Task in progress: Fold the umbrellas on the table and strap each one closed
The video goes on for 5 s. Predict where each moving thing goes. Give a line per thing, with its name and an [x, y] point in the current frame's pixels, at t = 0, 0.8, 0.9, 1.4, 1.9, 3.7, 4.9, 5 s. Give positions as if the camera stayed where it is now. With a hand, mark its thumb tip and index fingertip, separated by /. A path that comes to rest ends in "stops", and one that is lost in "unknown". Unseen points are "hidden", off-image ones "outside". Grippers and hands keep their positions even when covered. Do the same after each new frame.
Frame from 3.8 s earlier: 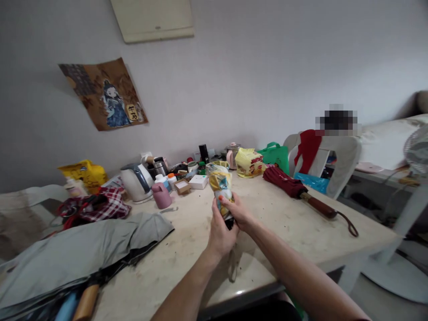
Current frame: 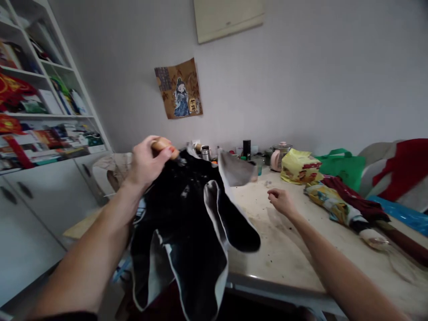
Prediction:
grey and black umbrella with wooden handle: hidden [246, 211] [244, 211] [242, 198] [255, 219] [254, 215] [240, 225] [241, 226]
right hand: [271, 195]/[267, 195] [272, 192]/[269, 184] [286, 187]/[282, 187] [333, 175]/[330, 171] [312, 178]/[309, 176] [367, 192]/[366, 190] [269, 200]/[267, 173] [260, 201]/[259, 167]

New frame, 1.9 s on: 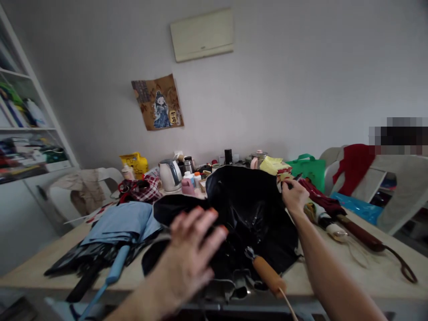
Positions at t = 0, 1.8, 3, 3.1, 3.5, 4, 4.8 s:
grey and black umbrella with wooden handle: [237, 227] [235, 223] [222, 235] [223, 236] [225, 230] [228, 230] [252, 168]
left hand: [206, 252]/[219, 220] [167, 180]/[166, 185] [212, 215]/[208, 188] unknown
right hand: [283, 183]/[281, 181] [323, 192]/[323, 190] [246, 208]/[244, 181] [238, 209]/[237, 175] [212, 208]/[211, 185] [220, 193]/[221, 191] [236, 195]/[232, 193]

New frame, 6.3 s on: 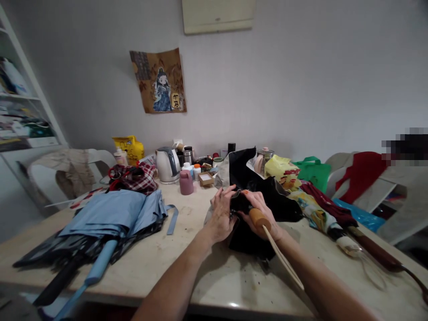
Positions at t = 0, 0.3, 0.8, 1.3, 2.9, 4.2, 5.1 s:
grey and black umbrella with wooden handle: [254, 203] [248, 204] [246, 207] [266, 191] [223, 185] [221, 190] [219, 188]
left hand: [233, 214]/[238, 193] [236, 223]/[238, 199] [233, 227]/[235, 207] [227, 200]/[256, 239] [228, 201]/[233, 209] unknown
right hand: [241, 211]/[243, 193] [236, 224]/[233, 202] [229, 225]/[227, 221] [249, 208]/[241, 203] [233, 241]/[219, 224] [231, 216]/[226, 214] [257, 206]/[250, 200]

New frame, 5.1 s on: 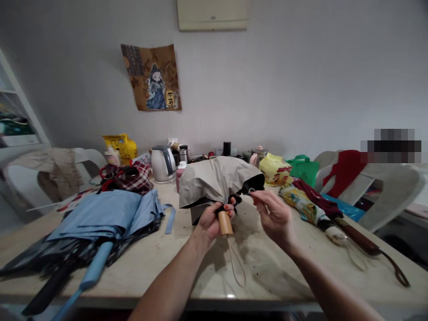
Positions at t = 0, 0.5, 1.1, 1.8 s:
left hand: [225, 204]/[227, 197] [225, 205]/[226, 201] [224, 205]/[220, 207] [221, 201]/[226, 197]
right hand: [256, 201]/[250, 195] [248, 206]/[243, 204] unknown

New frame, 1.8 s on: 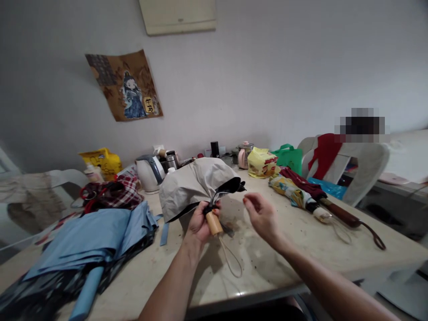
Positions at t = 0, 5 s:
grey and black umbrella with wooden handle: [199, 185] [210, 182]
left hand: [210, 203]/[214, 198] [216, 206]/[213, 207]
right hand: [242, 199]/[242, 198] [230, 226]/[223, 229]

